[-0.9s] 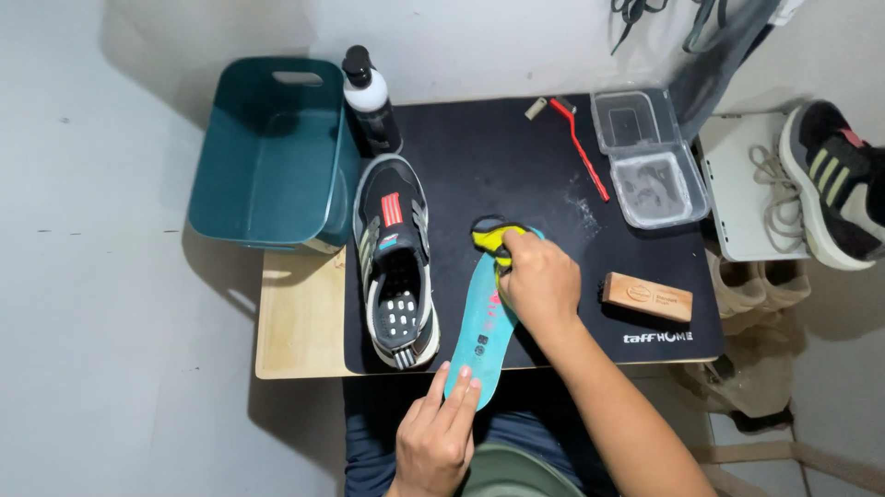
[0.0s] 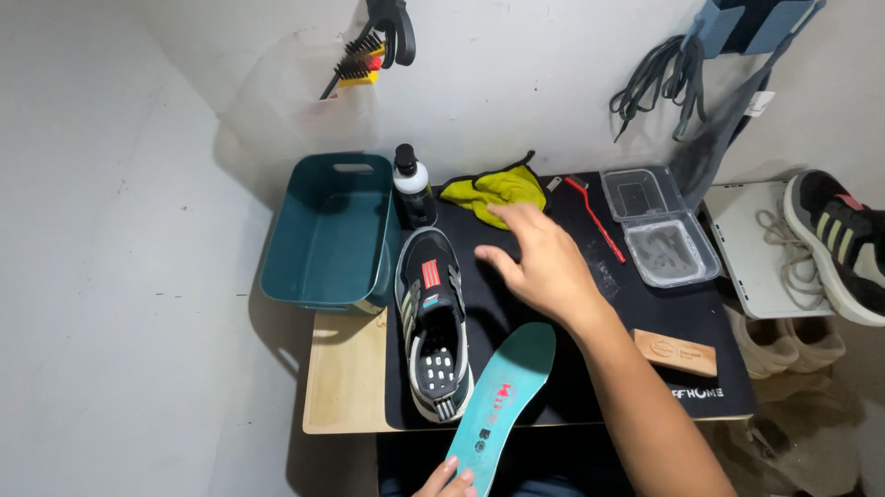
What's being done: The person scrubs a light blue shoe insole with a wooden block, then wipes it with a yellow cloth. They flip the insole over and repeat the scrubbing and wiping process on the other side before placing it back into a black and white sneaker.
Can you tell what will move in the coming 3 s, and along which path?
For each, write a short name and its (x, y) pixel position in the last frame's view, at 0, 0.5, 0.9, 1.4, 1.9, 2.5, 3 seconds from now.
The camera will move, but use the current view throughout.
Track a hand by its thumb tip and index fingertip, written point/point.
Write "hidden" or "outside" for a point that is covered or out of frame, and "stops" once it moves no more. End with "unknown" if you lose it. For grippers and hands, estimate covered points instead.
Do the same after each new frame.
light blue shoe insole: (489, 402) (460, 423) (444, 438) (439, 418) (454, 403) (435, 360) (432, 355)
right hand: (484, 248)/(489, 202) (526, 368)/(499, 326) (476, 373)/(457, 363) (468, 335)/(467, 346) (476, 356)/(450, 339) (477, 406)/(443, 374) (472, 389)/(444, 348)

